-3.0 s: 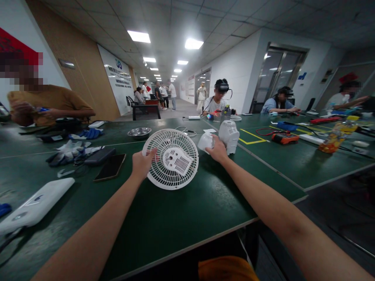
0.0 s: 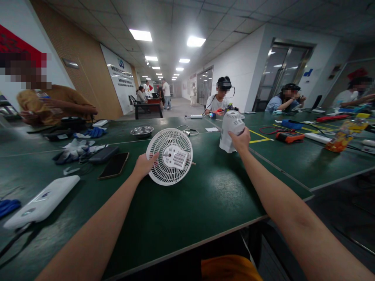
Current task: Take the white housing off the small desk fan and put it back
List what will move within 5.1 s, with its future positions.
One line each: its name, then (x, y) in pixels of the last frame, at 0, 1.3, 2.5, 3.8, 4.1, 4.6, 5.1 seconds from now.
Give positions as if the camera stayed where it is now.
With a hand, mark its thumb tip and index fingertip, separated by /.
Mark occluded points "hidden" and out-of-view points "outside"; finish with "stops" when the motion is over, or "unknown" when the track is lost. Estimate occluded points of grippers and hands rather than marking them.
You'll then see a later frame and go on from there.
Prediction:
white fan grille with motor: (169, 157) (170, 157) (170, 157) (173, 170) (173, 171) (173, 173) (173, 177)
white vented dome motor housing: (226, 144) (197, 144) (198, 146) (195, 146) (199, 143) (180, 146) (179, 155)
tall white plastic fan base: (234, 128) (230, 136) stops
left hand: (159, 154)/(157, 158) (159, 154)/(158, 157) (157, 151)/(157, 154) (161, 155)/(163, 157) (160, 154)/(159, 154) (156, 144)/(165, 143) (175, 162)/(174, 151)
right hand: (230, 132)/(243, 126) (197, 151)/(204, 145) (187, 150)/(182, 158) (197, 154)/(201, 139) (208, 139)/(203, 143) (186, 154)/(190, 137) (187, 165)/(184, 140)

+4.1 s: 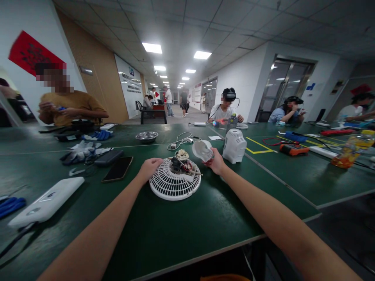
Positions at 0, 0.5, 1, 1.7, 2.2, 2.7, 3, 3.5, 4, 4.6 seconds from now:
white fan grille with motor: (175, 178) (176, 180) (176, 184) (177, 186) (177, 186) (177, 185) (183, 180) (183, 180) (184, 181) (185, 177)
white vented dome motor housing: (202, 151) (184, 154) (183, 162) (184, 163) (184, 162) (184, 162) (185, 162) (183, 163) (184, 163) (186, 158)
left hand: (164, 160)/(163, 160) (162, 150)/(169, 150) (179, 169)/(178, 158) (180, 174)/(180, 161) (179, 174)/(180, 161) (178, 174)/(179, 160) (176, 168)/(177, 147) (179, 178)/(180, 150) (180, 177)/(181, 151) (184, 175)/(180, 148)
right hand: (211, 148)/(207, 151) (190, 162)/(194, 145) (190, 173)/(189, 148) (189, 172)/(188, 148) (189, 173)/(188, 147) (188, 173)/(187, 148) (191, 171)/(189, 150) (193, 177)/(186, 151) (193, 177)/(187, 152) (188, 169)/(191, 146)

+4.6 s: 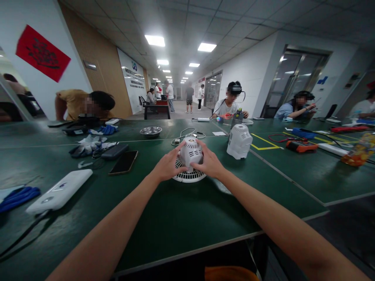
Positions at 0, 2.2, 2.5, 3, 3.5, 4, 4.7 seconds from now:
white fan grille with motor: (189, 172) (183, 160) (185, 162) (181, 161) stops
white vented dome motor housing: (191, 153) (202, 149) (206, 147) (225, 147) (231, 149) stops
tall white plastic fan base: (239, 142) (239, 142) (239, 142) (239, 142) (241, 141) (245, 133) (235, 133)
left hand: (188, 170)/(184, 142) (172, 150)/(170, 152) (174, 152)/(172, 153) (171, 152)/(169, 154) stops
right hand: (192, 164)/(196, 140) (205, 149)/(204, 148) (211, 146)/(211, 143) (220, 153)/(228, 141) (239, 141)/(251, 132) (236, 142)/(249, 141) (230, 143)/(243, 138)

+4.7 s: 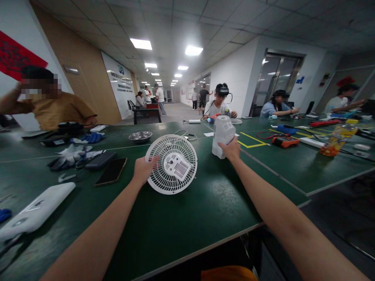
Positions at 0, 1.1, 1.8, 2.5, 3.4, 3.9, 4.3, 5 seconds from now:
white fan grille with motor: (171, 164) (172, 163) (172, 164) (169, 161) (173, 172) (174, 175) stops
white vented dome motor housing: (217, 150) (217, 150) (197, 149) (198, 149) (198, 149) (197, 150) (198, 147) (195, 146)
tall white plastic fan base: (224, 133) (216, 128) (226, 141) stops
left hand: (159, 157)/(157, 159) (159, 156)/(158, 159) (159, 156)/(158, 159) (156, 153)/(154, 157) (160, 159)/(166, 161) (161, 160)/(163, 160) stops
right hand: (219, 143)/(232, 138) (216, 138)/(227, 127) (198, 157)/(205, 146) (185, 157)/(179, 164) (185, 168)/(187, 150) (198, 155)/(200, 142) (203, 148)/(207, 145) (206, 146)/(200, 149)

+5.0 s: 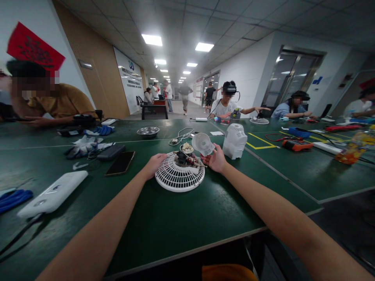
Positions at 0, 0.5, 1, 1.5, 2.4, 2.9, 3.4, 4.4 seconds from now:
white fan grille with motor: (180, 171) (180, 171) (179, 171) (180, 175) (179, 179) (179, 179) (179, 179) (184, 175)
white vented dome motor housing: (202, 144) (203, 144) (194, 142) (186, 150) (185, 157) stops
left hand: (168, 155)/(169, 155) (168, 155)/(168, 155) (168, 156)/(168, 155) (174, 154)/(177, 145) (182, 168)/(182, 154) (183, 169)/(182, 155) unknown
right hand: (214, 144)/(207, 147) (214, 145)/(207, 147) (202, 150)/(205, 138) (193, 163)/(195, 140) (191, 165)/(190, 143) (191, 168)/(190, 142) (190, 168)/(190, 142) (196, 169)/(189, 146)

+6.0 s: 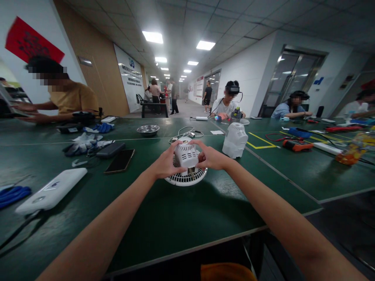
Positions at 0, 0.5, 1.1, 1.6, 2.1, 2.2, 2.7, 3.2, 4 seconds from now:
white fan grille with motor: (186, 173) (185, 171) (189, 171) (191, 171) (190, 172) (190, 171) (190, 165) (190, 163) (189, 162)
white vented dome motor housing: (187, 155) (183, 154) (186, 153) (187, 151) (186, 151) (187, 151) (190, 149) (192, 150) (197, 147)
left hand: (185, 170)/(183, 142) (180, 167)/(177, 139) (177, 162)/(178, 140) (188, 165)/(179, 139) (187, 166)/(178, 140) (188, 166)/(178, 140) (180, 158)/(178, 145) (177, 158)/(172, 150) (173, 151)/(172, 149)
right hand: (198, 167)/(190, 144) (199, 160)/(194, 139) (192, 164)/(195, 139) (190, 164)/(194, 139) (189, 164)/(192, 140) (187, 164)/(193, 139) (200, 154)/(200, 137) (200, 154)/(201, 139) (198, 160)/(205, 140)

